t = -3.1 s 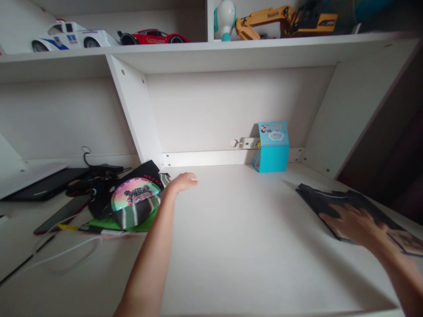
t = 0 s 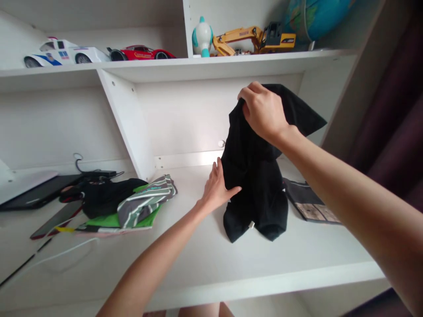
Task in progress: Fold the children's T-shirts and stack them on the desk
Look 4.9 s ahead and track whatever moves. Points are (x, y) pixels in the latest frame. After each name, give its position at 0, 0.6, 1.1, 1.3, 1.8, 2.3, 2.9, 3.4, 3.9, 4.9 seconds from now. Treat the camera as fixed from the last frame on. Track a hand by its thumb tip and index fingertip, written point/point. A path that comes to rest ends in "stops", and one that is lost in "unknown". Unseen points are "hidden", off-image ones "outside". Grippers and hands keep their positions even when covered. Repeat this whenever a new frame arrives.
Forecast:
black T-shirt with rainbow print: (256, 167) (246, 160) (223, 167) (225, 209) (227, 219) (224, 216) (224, 219) (222, 225) (223, 226) (230, 223)
gray and green striped T-shirt: (145, 201) (145, 201) (145, 201) (145, 201) (145, 201) (145, 201) (145, 201) (133, 183) (127, 187) (123, 196)
left hand: (242, 190)/(220, 158) (176, 153)/(178, 148) (134, 90)/(132, 88) (169, 145)/(167, 145) (205, 189)/(198, 181) (201, 188)/(194, 181) (189, 184)/(186, 179) (149, 183)/(152, 181) (162, 190)/(160, 179) (188, 181)/(187, 175)
right hand: (247, 100)/(238, 103) (299, 77)/(289, 75) (290, 79)/(270, 86) (256, 128)/(254, 127) (227, 191)/(230, 182) (227, 188)/(228, 179) (258, 177)/(255, 175) (259, 178)/(256, 177) (256, 178)/(255, 176) (235, 225)/(229, 203)

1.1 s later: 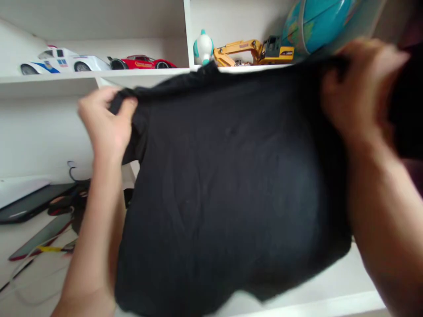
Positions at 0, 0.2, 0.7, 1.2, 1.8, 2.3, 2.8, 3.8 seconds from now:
black T-shirt with rainbow print: (231, 185) (230, 227) (231, 236) (227, 232) (227, 235) (225, 241) (226, 242) (234, 241)
gray and green striped T-shirt: (151, 203) (151, 203) (151, 203) (151, 203) (151, 203) (127, 203) (121, 205) (119, 210)
left hand: (135, 101)/(132, 99) (169, 155)/(167, 154) (207, 201)/(199, 192) (202, 200)/(195, 191) (190, 195)/(186, 189) (148, 194)/(150, 192) (161, 202)/(159, 190) (189, 193)/(187, 186)
right hand: (300, 91)/(277, 97) (260, 138)/(258, 137) (230, 203)/(233, 193) (230, 200)/(231, 190) (262, 187)/(259, 185) (262, 189)/(259, 187) (260, 189)/(258, 186) (241, 245)/(233, 219)

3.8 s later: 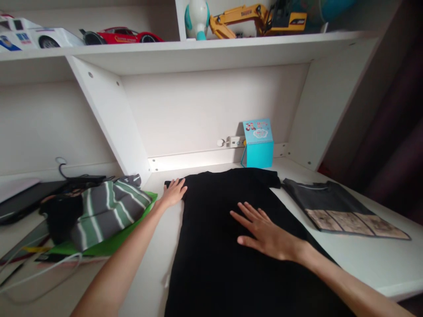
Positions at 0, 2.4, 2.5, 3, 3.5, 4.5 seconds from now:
black T-shirt with rainbow print: (235, 238) (255, 232) (254, 233) (253, 234) (253, 230) (240, 240)
left hand: (186, 188)/(184, 180) (219, 189)/(215, 182) (219, 190)/(215, 182) (218, 191)/(214, 183) (215, 189)/(215, 183) (214, 187)/(214, 181)
right hand: (242, 243)/(233, 215) (228, 294)/(217, 265) (231, 300)/(213, 283) (268, 180)/(272, 181) unknown

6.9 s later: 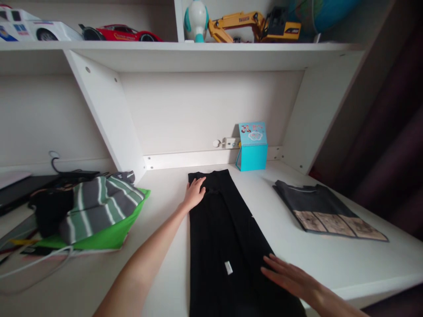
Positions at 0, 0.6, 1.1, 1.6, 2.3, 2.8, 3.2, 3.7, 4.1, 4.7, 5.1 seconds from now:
black T-shirt with rainbow print: (225, 238) (225, 244) (226, 252) (226, 256) (218, 222) stops
left hand: (206, 189)/(207, 180) (189, 316)/(220, 297) outside/(227, 311) (180, 278)/(193, 258) (193, 194)/(192, 195) (192, 194)/(192, 195) (192, 194)/(192, 195) (190, 196)/(191, 195) (190, 192)/(191, 191) (189, 190)/(186, 191) (189, 193)/(190, 192)
right hand: outside/(266, 272) outside/(284, 303) outside/(282, 307) (294, 264)/(277, 246) (232, 194)/(228, 186) (231, 186)/(233, 185) (231, 184)/(234, 185) (231, 189)/(231, 188) (229, 185)/(231, 183) (231, 185)/(229, 182) (231, 186)/(233, 186)

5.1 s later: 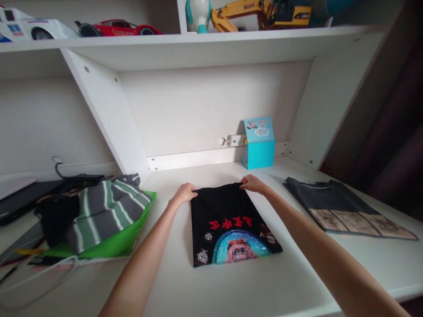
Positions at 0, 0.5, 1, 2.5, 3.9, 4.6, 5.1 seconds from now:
black T-shirt with rainbow print: (230, 225) (237, 193) (237, 225) (234, 231) hidden (345, 213) (345, 213)
gray and green striped T-shirt: (108, 210) (108, 210) (108, 210) (108, 210) (108, 210) (107, 204) (197, 209)
left hand: (197, 194)/(198, 193) (191, 183)/(193, 179) (230, 221)/(230, 218) (206, 226)/(207, 215) (280, 220)/(270, 199) (135, 218)/(131, 211) (216, 217)/(222, 207)
right hand: (240, 185)/(242, 185) (268, 226)/(261, 219) (257, 206)/(248, 202) (250, 209)/(248, 205) unknown

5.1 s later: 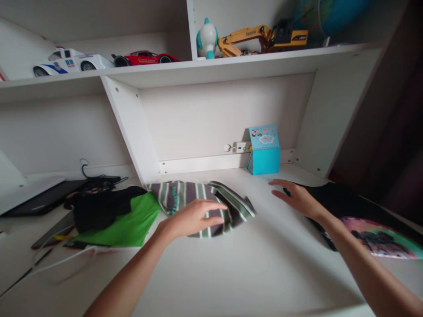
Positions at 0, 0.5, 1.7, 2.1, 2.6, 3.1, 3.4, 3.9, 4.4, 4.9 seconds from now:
gray and green striped T-shirt: (202, 204) (228, 209) (246, 225) (239, 157) (232, 240) (236, 234) (238, 232) (236, 226) (234, 225) (235, 236)
left hand: (218, 213)/(224, 206) (218, 215)/(224, 208) (178, 163)/(176, 166) (141, 157)/(147, 146) (209, 224)/(215, 215) (210, 202)/(204, 192) unknown
right hand: (275, 192)/(270, 185) (259, 207)/(261, 209) (295, 150)/(297, 153) (362, 143)/(352, 130) (296, 224)/(286, 219) (243, 197)/(244, 188) (247, 196)/(249, 187) (198, 187)/(199, 182) (208, 185)/(209, 179) (222, 218)/(218, 202)

